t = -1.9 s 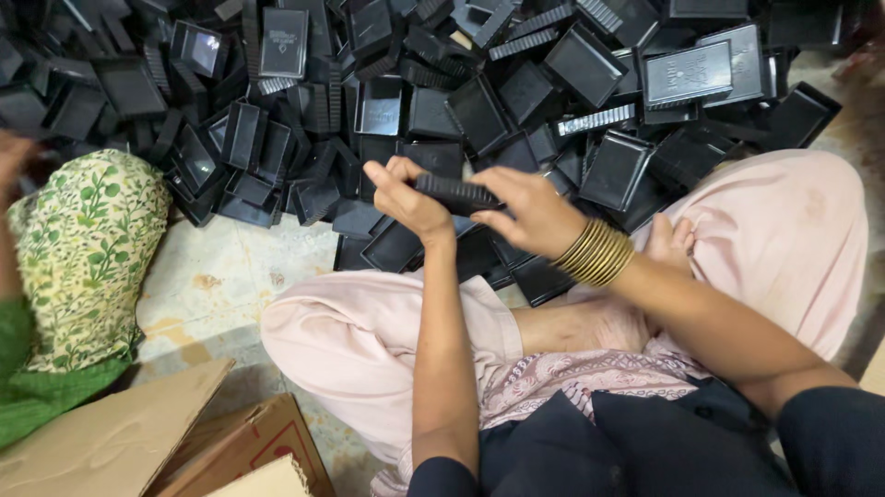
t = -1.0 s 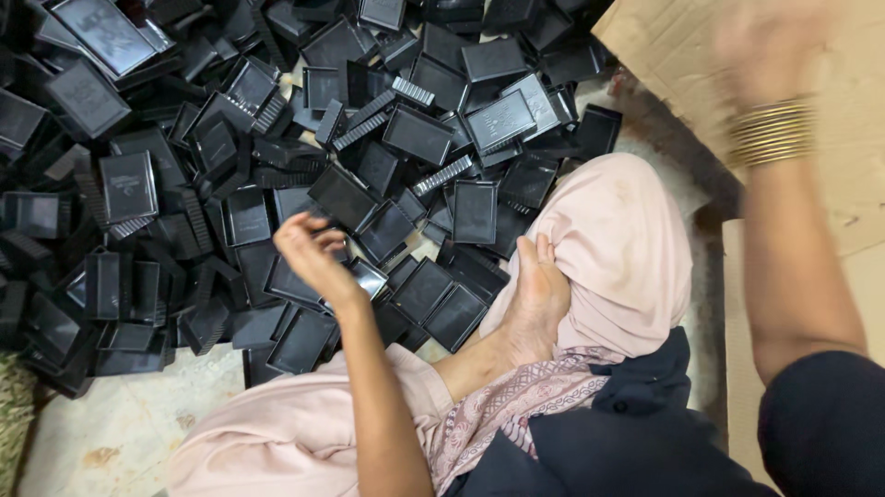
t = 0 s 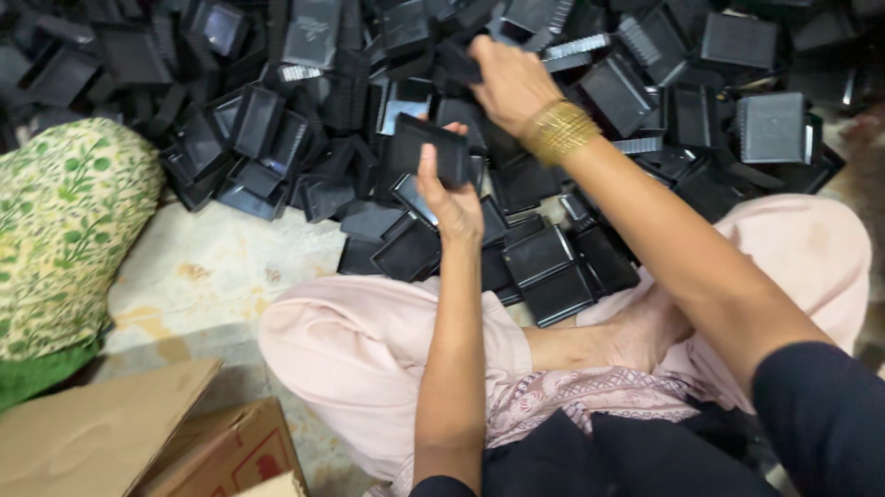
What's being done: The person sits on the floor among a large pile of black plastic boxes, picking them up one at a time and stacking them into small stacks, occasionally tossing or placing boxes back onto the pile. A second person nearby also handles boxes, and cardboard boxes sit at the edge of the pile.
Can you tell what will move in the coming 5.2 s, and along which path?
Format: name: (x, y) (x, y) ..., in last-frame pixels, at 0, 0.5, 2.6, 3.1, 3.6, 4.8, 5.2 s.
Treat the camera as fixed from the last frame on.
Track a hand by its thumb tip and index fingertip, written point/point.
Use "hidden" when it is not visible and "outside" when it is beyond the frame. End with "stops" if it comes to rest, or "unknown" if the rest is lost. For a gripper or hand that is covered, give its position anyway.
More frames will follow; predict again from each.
black plastic box half: (431, 149) (506, 137) hidden hidden hidden hidden hidden
black plastic box lid: (460, 62) (537, 136) hidden hidden hidden hidden hidden
left hand: (425, 148)/(426, 120) (508, 123)/(512, 94) (423, 125)/(439, 122) (565, 172)/(556, 130) (615, 182)/(604, 146) (507, 149)/(497, 135) (510, 147)/(503, 133)
right hand: (472, 84)/(477, 53) (536, 185)/(555, 141) outside unknown

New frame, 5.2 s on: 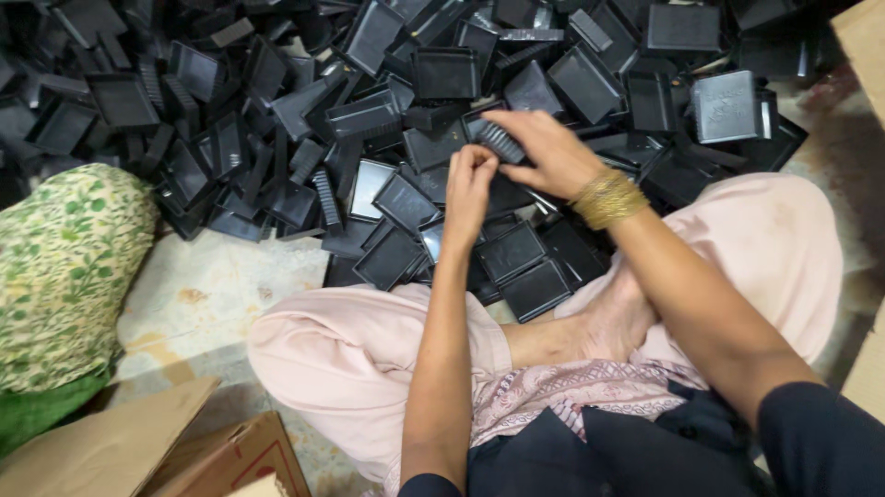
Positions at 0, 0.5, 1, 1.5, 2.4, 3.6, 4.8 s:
black ribbed plastic box: (498, 139) (486, 157) (478, 161) (480, 165) (467, 159) hidden hidden
left hand: (492, 158)/(485, 145) (471, 144)/(473, 129) (454, 134)/(461, 120) (448, 133)/(466, 119) (420, 148)/(438, 115) (396, 145)/(420, 139) (476, 147)/(484, 131)
right hand: (506, 172)/(491, 107) (495, 198)/(496, 133) (500, 203)/(504, 173) (495, 200)/(503, 181) (475, 205)/(476, 130) outside unknown

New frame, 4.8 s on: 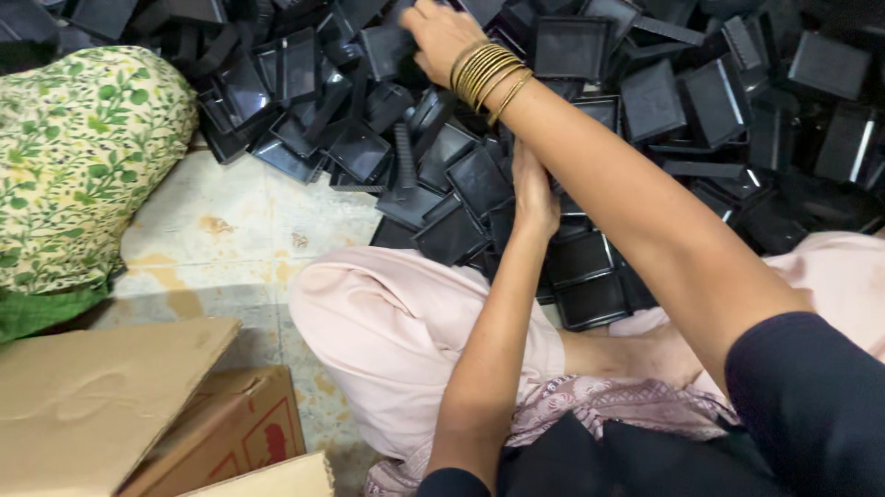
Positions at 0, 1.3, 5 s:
left hand: (529, 126)/(536, 111) (519, 116)/(547, 96) (628, 193)/(616, 175)

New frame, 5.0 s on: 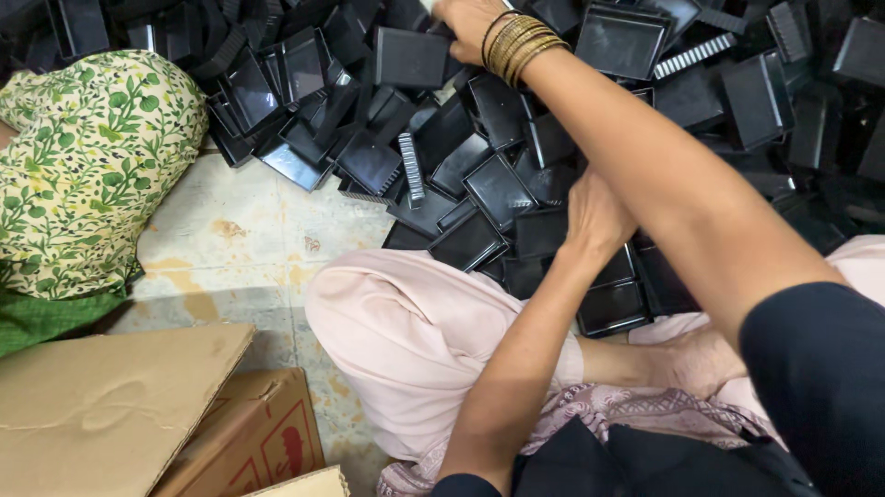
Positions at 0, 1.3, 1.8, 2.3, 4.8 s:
black plastic box half: hidden (603, 154) (584, 132) (555, 131) hidden
black plastic box lid: hidden (720, 91) (723, 81) (574, 139) hidden
left hand: (650, 183)/(637, 163) (598, 169)/(586, 125) (547, 115)/(554, 100) (551, 124)/(553, 95) (351, 116)/(373, 96)

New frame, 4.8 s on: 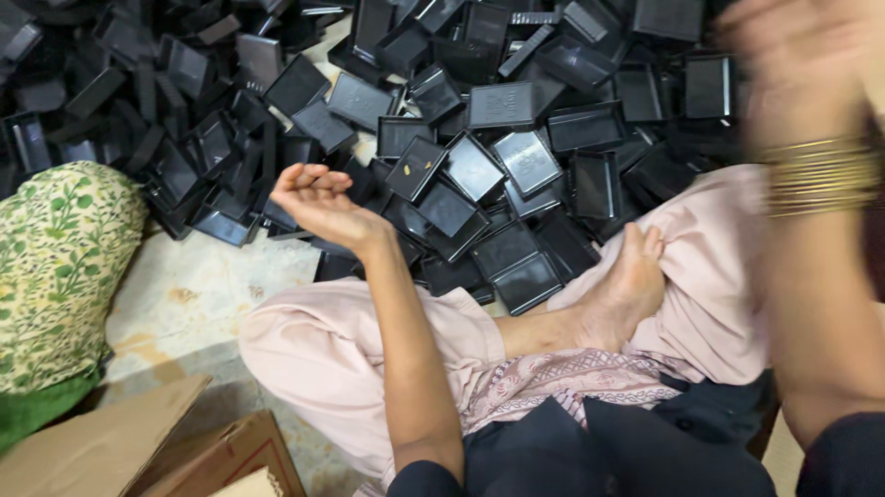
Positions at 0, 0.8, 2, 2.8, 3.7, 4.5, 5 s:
black lid with yellow spot: (415, 168) (415, 168) (415, 168) (448, 160) (450, 113) (442, 141) (436, 162)
black plastic box half: hidden hidden hidden (342, 165) (319, 151) (403, 164) (415, 169)
left hand: (283, 189)/(302, 166) (475, 217)/(476, 202) (389, 197)/(326, 208) (381, 174)/(326, 141) (342, 153)/(299, 143) (402, 171)/(375, 122) (424, 179)/(398, 129)
right hand: (752, 48)/(756, 19) (531, 149)/(527, 122) (454, 166)/(419, 154) (482, 178)/(468, 156) (446, 159)/(459, 128) (451, 181)/(459, 131) (434, 213)/(437, 138)

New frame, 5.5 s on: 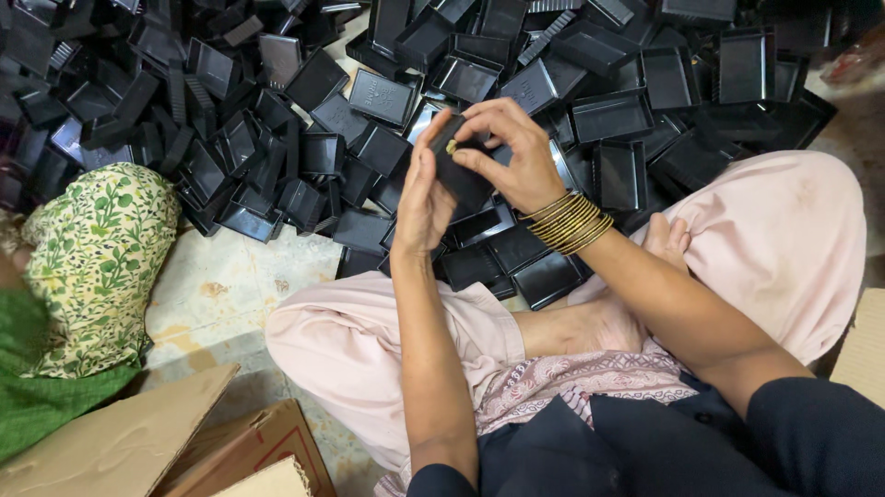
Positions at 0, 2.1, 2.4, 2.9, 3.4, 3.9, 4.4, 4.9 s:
black ribbed plastic tray: hidden hidden hidden (385, 172) (365, 186) (432, 145) (452, 166) (394, 160)
black plastic box lid: hidden hidden hidden hidden (453, 100) (474, 134) (471, 152) (532, 84)
left hand: (422, 149)/(444, 113) (321, 166)/(346, 145) (331, 156)/(344, 151) (335, 173)/(349, 150) (318, 200)/(333, 169) (439, 131)/(432, 116) (445, 139)/(448, 109) (364, 157)/(367, 122)
right hand: (462, 160)/(466, 137) outside (658, 106)/(666, 91) (466, 136)/(443, 120) (456, 124)/(443, 113) (487, 157)/(491, 118) (480, 186)/(492, 145) (521, 125)/(540, 74)

